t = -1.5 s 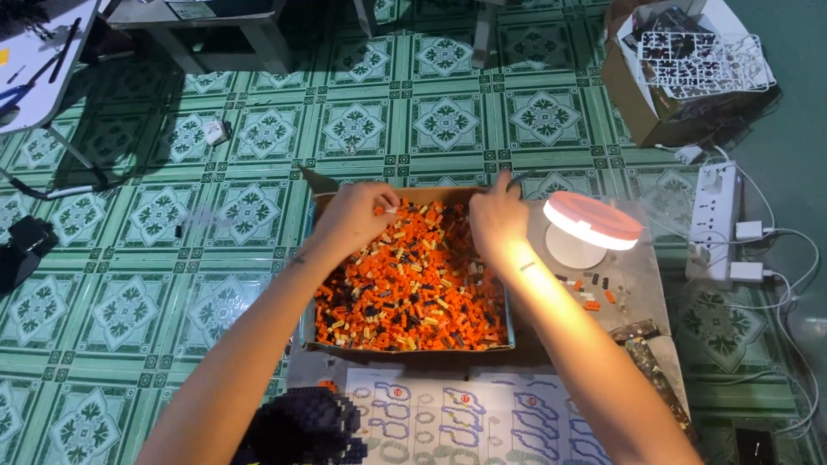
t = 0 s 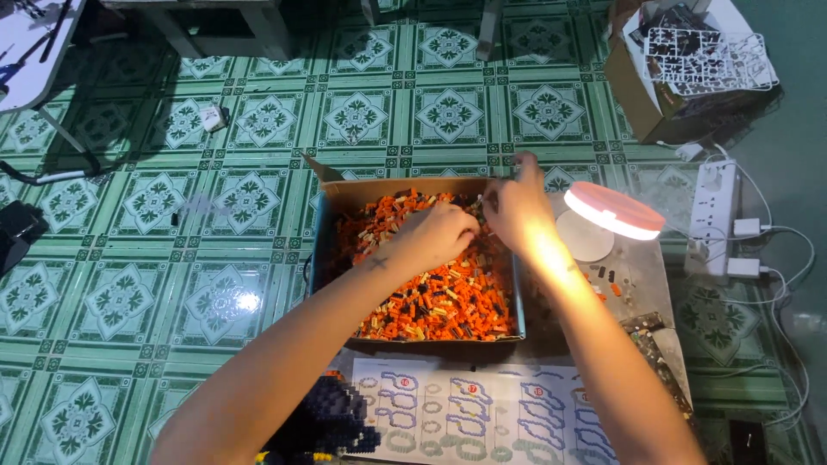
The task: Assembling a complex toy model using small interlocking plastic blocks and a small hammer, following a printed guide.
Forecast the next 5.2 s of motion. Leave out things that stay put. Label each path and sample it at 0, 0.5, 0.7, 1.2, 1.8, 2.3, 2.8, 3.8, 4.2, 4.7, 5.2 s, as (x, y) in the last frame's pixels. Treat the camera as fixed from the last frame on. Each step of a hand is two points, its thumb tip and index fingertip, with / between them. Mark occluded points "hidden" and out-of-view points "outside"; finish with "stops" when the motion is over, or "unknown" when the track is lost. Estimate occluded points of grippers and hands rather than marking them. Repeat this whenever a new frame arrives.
small white block: hidden (584, 351) (566, 372) (531, 376) (496, 364) (466, 354) (493, 378) hidden hidden hidden hidden
left hand: (468, 230)/(474, 227) (478, 247)/(482, 243) (487, 257)/(482, 242) (477, 243)/(477, 244) (436, 252)/(417, 274) (469, 337)/(450, 338) (461, 386)/(496, 372) (394, 276)/(408, 267) (389, 293)/(410, 273) (394, 288)/(387, 275) (406, 281)/(408, 282)
right hand: (489, 205)/(490, 199) (592, 359)/(580, 373) (569, 372)/(556, 389) (538, 383)/(528, 392) (511, 357)/(507, 377) (474, 348)/(457, 339) (505, 351)/(482, 341) (557, 304)/(559, 275) (545, 305)/(544, 282) (425, 325)/(428, 309) (446, 333)/(443, 318)

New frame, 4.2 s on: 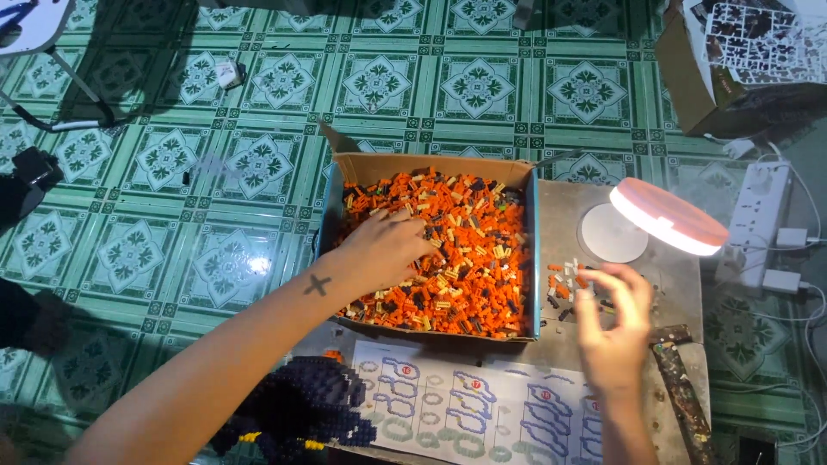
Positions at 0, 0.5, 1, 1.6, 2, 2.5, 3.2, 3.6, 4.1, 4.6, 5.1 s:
left hand: (409, 274)/(432, 254) (414, 269)/(408, 255) (428, 262)/(430, 263) (426, 259)/(426, 253) (416, 256)/(410, 248) (395, 245)/(393, 235) outside (462, 328)/(464, 323) (473, 321)/(470, 317) (478, 322)/(476, 315) (531, 392)/(527, 389)
right hand: (580, 300)/(582, 276) (449, 311)/(452, 294) (471, 321)/(469, 306) (473, 320)/(476, 310) (463, 276)/(464, 274) (445, 247)/(449, 239) (522, 325)/(511, 315) (519, 339)/(508, 337) (520, 340)/(513, 342) (526, 346)/(518, 349) (530, 382)/(522, 378)

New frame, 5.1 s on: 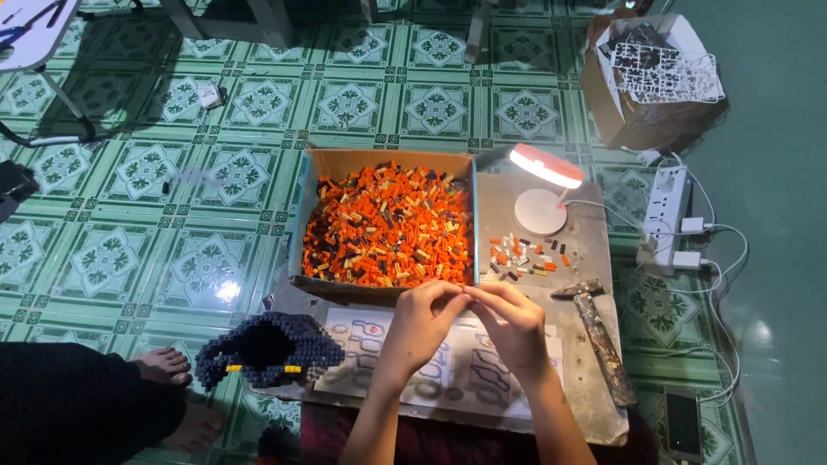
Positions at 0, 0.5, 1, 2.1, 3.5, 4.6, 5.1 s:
small white block piece: hidden hidden (521, 268) (446, 316) (445, 343) (424, 340) (445, 360)
left hand: (468, 298)/(467, 301) (449, 245)/(447, 237) (453, 233)/(455, 226) (436, 337)/(445, 320) (437, 359)/(444, 341) (422, 351)/(425, 338) (441, 367)/(444, 358)
right hand: (469, 298)/(462, 290) (524, 273)/(515, 260) (524, 277)/(514, 265) (544, 270)/(534, 257) (509, 365)/(502, 346) (532, 241)/(522, 226) (497, 376)/(490, 361)

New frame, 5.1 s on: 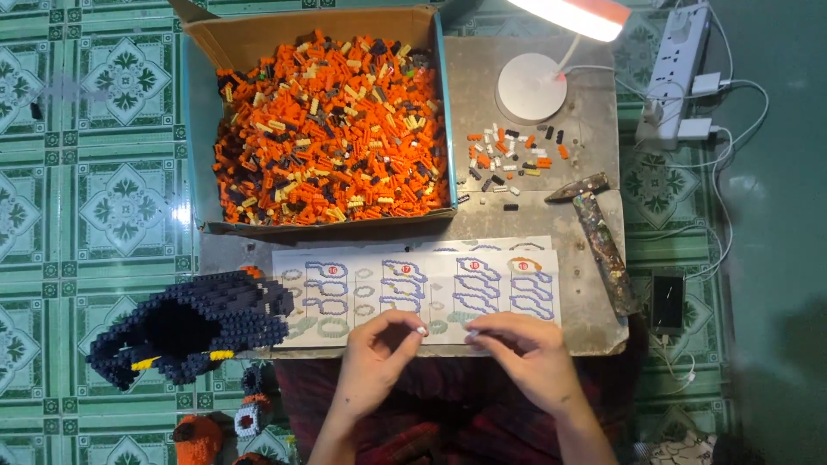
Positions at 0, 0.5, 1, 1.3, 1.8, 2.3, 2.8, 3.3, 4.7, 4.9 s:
small worn hammer: (597, 238) (597, 238) (597, 238) (597, 238) (597, 238) (597, 238) (597, 238) (597, 238) (572, 284) (496, 322)
small white block piece: (421, 331) (442, 343) (448, 346) (448, 347) (447, 344) (446, 345) (444, 343) (441, 341) (444, 304) (443, 304)
small white block: (470, 335) (458, 341) (454, 345) (455, 345) (453, 343) (452, 344) (450, 343) (446, 341) hidden hidden
left hand: (418, 340)/(420, 329) (438, 354)/(444, 341) (443, 361)/(449, 345) (444, 362)/(449, 346) (442, 358)/(448, 346) (441, 358)/(447, 345) (439, 356)/(446, 345) (437, 354)/(442, 342) (441, 316)/(438, 301) (440, 317)/(438, 300)
right hand: (480, 345)/(472, 330) (463, 354)/(459, 335) (459, 356)/(453, 342) (459, 358)/(452, 343) (457, 355)/(452, 341) (455, 356)/(449, 342) (451, 355)/(448, 342) (448, 349)/(446, 338) (568, 326)/(572, 284) (522, 363)/(506, 326)

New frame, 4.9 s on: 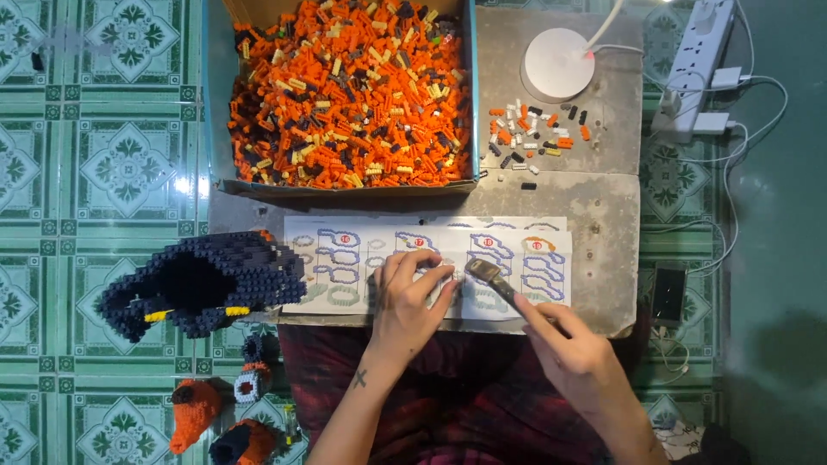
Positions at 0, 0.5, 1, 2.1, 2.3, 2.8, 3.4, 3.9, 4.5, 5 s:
small worn hammer: (509, 293) (497, 300) (496, 295) (493, 299) (504, 298) (503, 298) (505, 299) (501, 298) (486, 300) (489, 300)
left hand: (452, 286)/(451, 269) (448, 288)/(452, 270) (447, 291)/(452, 269) (430, 291)/(443, 263) (431, 290)/(443, 263) (439, 290)/(444, 264) (438, 291)/(444, 263) (439, 291)/(445, 262) (448, 288)/(443, 259) (449, 290)/(443, 259)
right hand: (531, 335)/(519, 298) (521, 338)/(504, 302) (514, 336)/(502, 298) (514, 342)/(500, 306) (519, 341)/(509, 302) (520, 343)/(510, 306) (521, 343)/(513, 307) (514, 343)/(506, 306) (505, 345)/(491, 308) (510, 344)/(499, 305)

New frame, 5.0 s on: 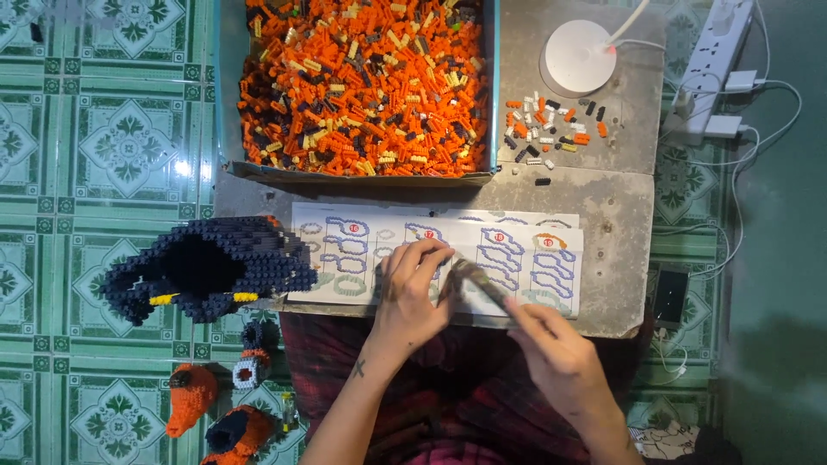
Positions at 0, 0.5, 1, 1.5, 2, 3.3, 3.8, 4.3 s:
small worn hammer: (496, 294) (635, 241) stops
small white block piece: (456, 253) (449, 256) (442, 259) (434, 262) (436, 266) (481, 323) (482, 327) (481, 335)
small white block: hidden hidden hidden hidden (494, 301) (485, 322) (486, 326) (484, 334)
left hand: (457, 284)/(452, 252) (454, 281)/(455, 262) (457, 281)/(455, 264) (440, 268)/(438, 258) (438, 273)/(437, 266) (483, 338)/(478, 318) (486, 340)/(483, 323) (477, 348)/(482, 335)
right hand: (516, 339)/(508, 301) (628, 286)/(631, 244) (549, 185)/(548, 171) (537, 165)/(535, 159) (503, 305)/(498, 293) (484, 331)/(485, 318) (481, 330)/(481, 320) (483, 345)/(484, 336)

